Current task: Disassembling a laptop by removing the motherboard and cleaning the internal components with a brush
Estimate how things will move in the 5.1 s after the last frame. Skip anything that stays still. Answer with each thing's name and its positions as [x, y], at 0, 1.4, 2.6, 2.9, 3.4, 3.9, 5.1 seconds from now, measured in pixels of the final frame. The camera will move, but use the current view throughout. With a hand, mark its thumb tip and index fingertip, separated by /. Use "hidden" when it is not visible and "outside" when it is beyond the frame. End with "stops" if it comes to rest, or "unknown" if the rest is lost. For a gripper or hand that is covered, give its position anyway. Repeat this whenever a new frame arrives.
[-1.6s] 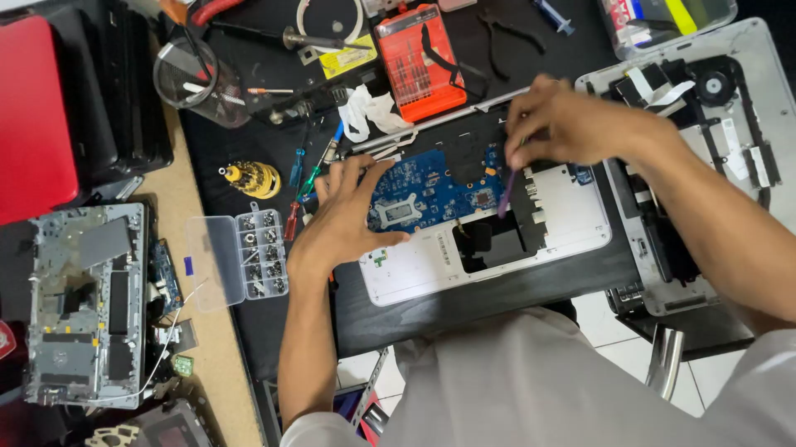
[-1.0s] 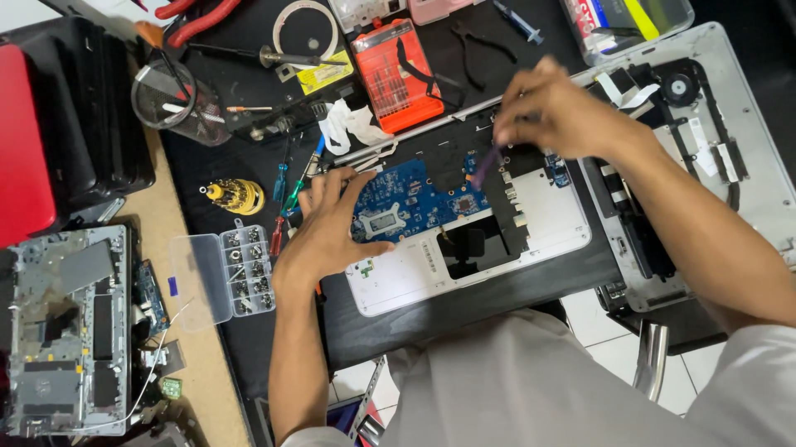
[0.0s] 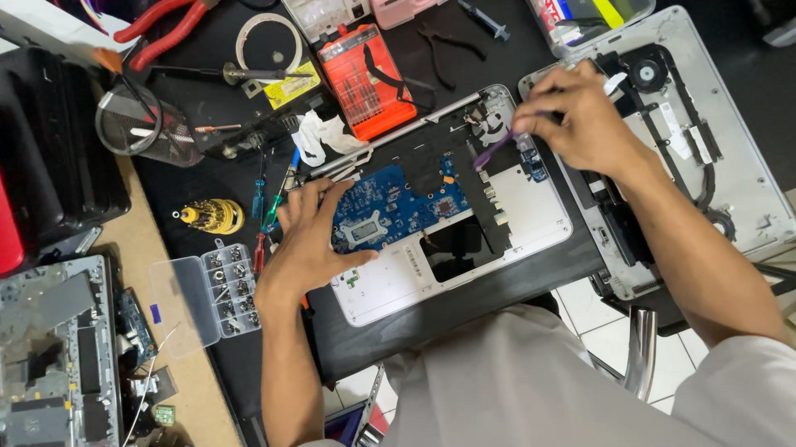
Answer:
purple toothbrush: [510, 138] [519, 169] [521, 183] [532, 194] [524, 204] [511, 195] [411, 196]
right hand: [517, 130]/[511, 118] [525, 162]/[521, 156] [526, 180]/[522, 169] [537, 199]/[527, 181] [528, 204]/[519, 188] [517, 190]/[509, 185] [415, 191]/[408, 187]

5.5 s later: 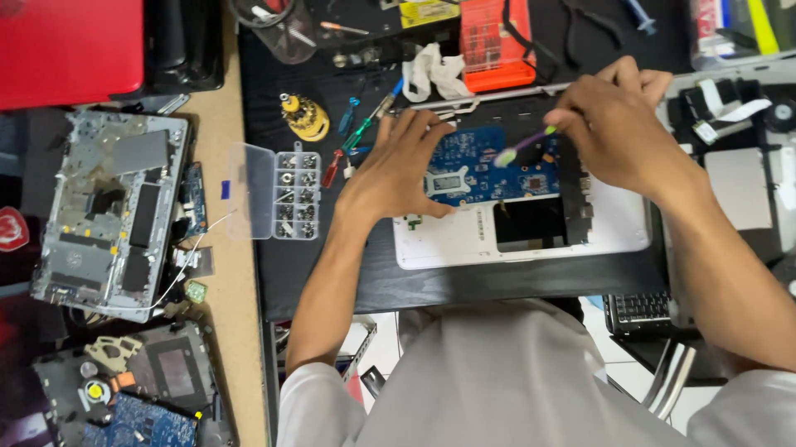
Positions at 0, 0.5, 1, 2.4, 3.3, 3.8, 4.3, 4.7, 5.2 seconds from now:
purple toothbrush: [545, 133] [758, 172] [742, 206] outside outside [723, 239] [498, 270] [490, 286] [511, 285]
blue motherboard: [495, 166] [544, 181] [574, 206] [762, 216] [744, 203] [756, 185] stops
silver laptop palmrest chassis: [520, 186] [520, 186] [520, 186] [520, 186] [520, 186] [520, 186] [520, 169] [517, 189] [517, 206]
left hand: [454, 209]/[452, 129] [490, 227]/[508, 122] [519, 250]/[554, 148] [541, 214]/[555, 191] [475, 147]/[484, 129] [446, 132]/[454, 116] [446, 131]/[449, 118] [450, 135]/[448, 126] [489, 147]/[480, 142]
right hand: [545, 118]/[561, 129] [692, 197]/[657, 182] [661, 220]/[653, 217] outside [791, 305]/outside [708, 255]/[693, 239] [510, 260]/[509, 249] [503, 283]/[502, 263] [523, 294]/[513, 271]

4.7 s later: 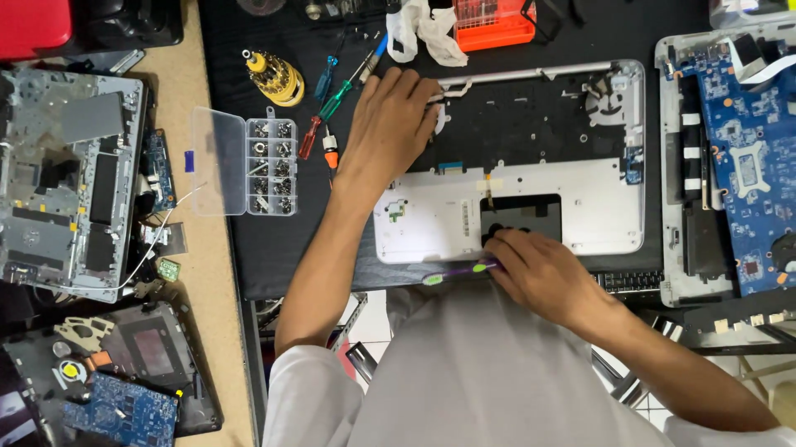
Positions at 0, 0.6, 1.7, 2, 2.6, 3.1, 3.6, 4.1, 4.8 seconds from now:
purple toothbrush: [475, 268] [496, 270] [545, 82] [567, 64] [556, 64] [552, 67] [552, 73] [573, 49] [622, 92]
silver laptop palmrest chassis: [507, 165] [507, 184] stops
long black plastic strip: [510, 94] [510, 94] [510, 94] [510, 94] [510, 94] [509, 113] [518, 116] [517, 106] [491, 42]
left hand: [435, 104]/[434, 94] [478, 119]/[469, 113] [451, 100]/[448, 100] [451, 100]/[448, 100] [468, 126]/[458, 104] [455, 122]/[447, 110] [480, 144]/[474, 116] [478, 125]/[487, 104] [422, 77]/[428, 76]
right hand: [489, 265]/[489, 244] [509, 279]/[500, 255] [543, 102]/[547, 95] [556, 93]/[556, 88] [544, 90]/[546, 88] [545, 91]/[553, 88] [548, 92]/[556, 82] [562, 79]/[563, 80] [634, 99]/[628, 93]

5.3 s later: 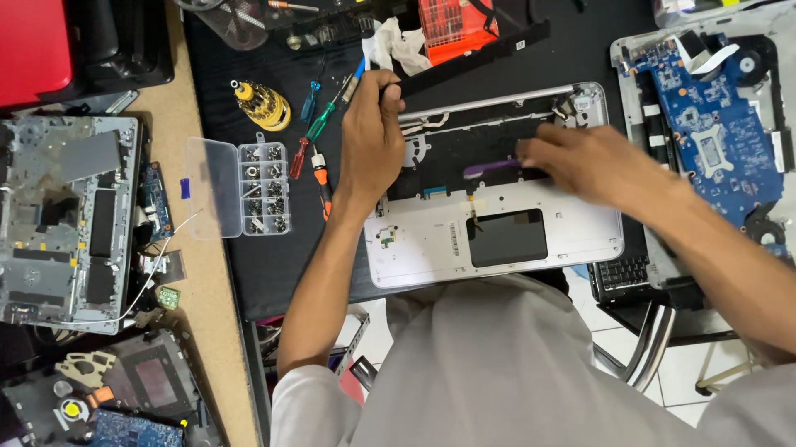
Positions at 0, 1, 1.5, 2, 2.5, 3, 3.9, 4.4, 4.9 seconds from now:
purple toothbrush: [512, 164] [516, 171] [493, 97] [562, 33] [534, 72] [506, 112] [507, 124] [494, 133] [474, 146]
silver laptop palmrest chassis: [491, 187] [491, 187] [491, 187] [497, 155] [492, 151] stops
long black plastic strip: [463, 61] [445, 47] [426, 36] [471, 125] [468, 137] [467, 143] [477, 128] stops
left hand: [391, 92]/[401, 93] [375, 84]/[386, 80] [366, 81]/[377, 80] [401, 112]/[400, 128] [412, 127]/[408, 139] [422, 150]/[415, 140] [428, 151]/[427, 137] stops
right hand: [540, 169]/[521, 166] [515, 171]/[514, 156] [492, 103]/[497, 91] [527, 53]/[539, 34] outside/[597, 15] [524, 117]/[513, 102] [514, 134]/[511, 125] [508, 136]/[511, 138] [489, 145]/[490, 146]

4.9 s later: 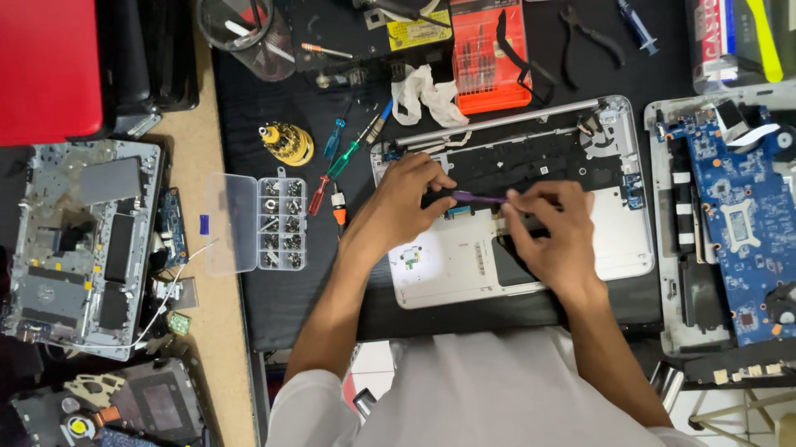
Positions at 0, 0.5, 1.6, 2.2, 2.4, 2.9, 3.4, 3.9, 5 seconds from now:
purple toothbrush: [500, 200] [533, 186] [484, 198] [477, 196] [500, 195] [483, 202] [493, 199] [483, 201] [506, 197]
long black plastic strip: [500, 180] [498, 181] [501, 177] [497, 176] [493, 180] [503, 184] [500, 181] [500, 181] [483, 190]
left hand: [451, 201]/[451, 187] [451, 202]/[447, 189] [432, 209]/[431, 193] [430, 208]/[428, 192] [426, 212]/[424, 195] [431, 213]/[423, 193] [420, 218]/[410, 198] [427, 212]/[421, 192] [432, 216]/[421, 197]
right hand: [515, 200]/[517, 202] [541, 191]/[546, 197] [500, 199]/[501, 201] [494, 200]/[495, 205] [508, 196]/[509, 203] [497, 203]/[491, 201] [505, 201]/[502, 197] [498, 203]/[494, 202] [504, 203]/[510, 204]

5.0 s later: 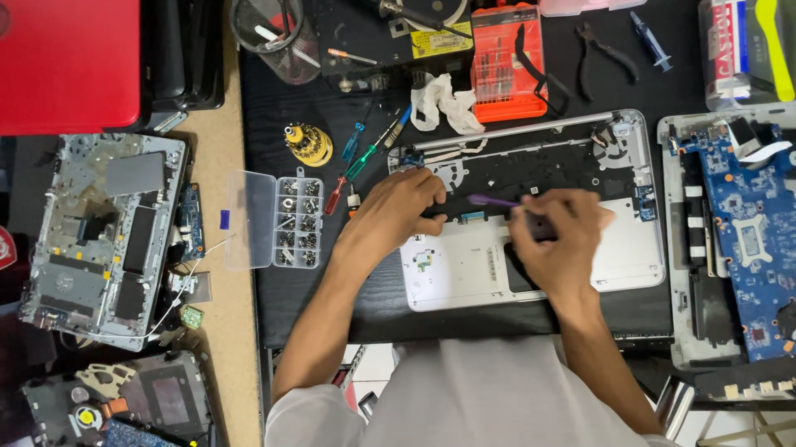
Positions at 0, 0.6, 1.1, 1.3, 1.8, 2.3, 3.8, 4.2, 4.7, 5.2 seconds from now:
purple toothbrush: [517, 205] [527, 200] [517, 207] [505, 212] [545, 204] [530, 203] [592, 201] [583, 198] [567, 197] [589, 193]
right hand: [515, 210]/[521, 212] [528, 208]/[533, 213] [521, 209]/[526, 214] [507, 212]/[516, 217] [536, 202]/[550, 210] [534, 202]/[544, 210] [583, 202]/[598, 205] [573, 193]/[580, 198] [565, 190]/[573, 195] [581, 184]/[593, 193]

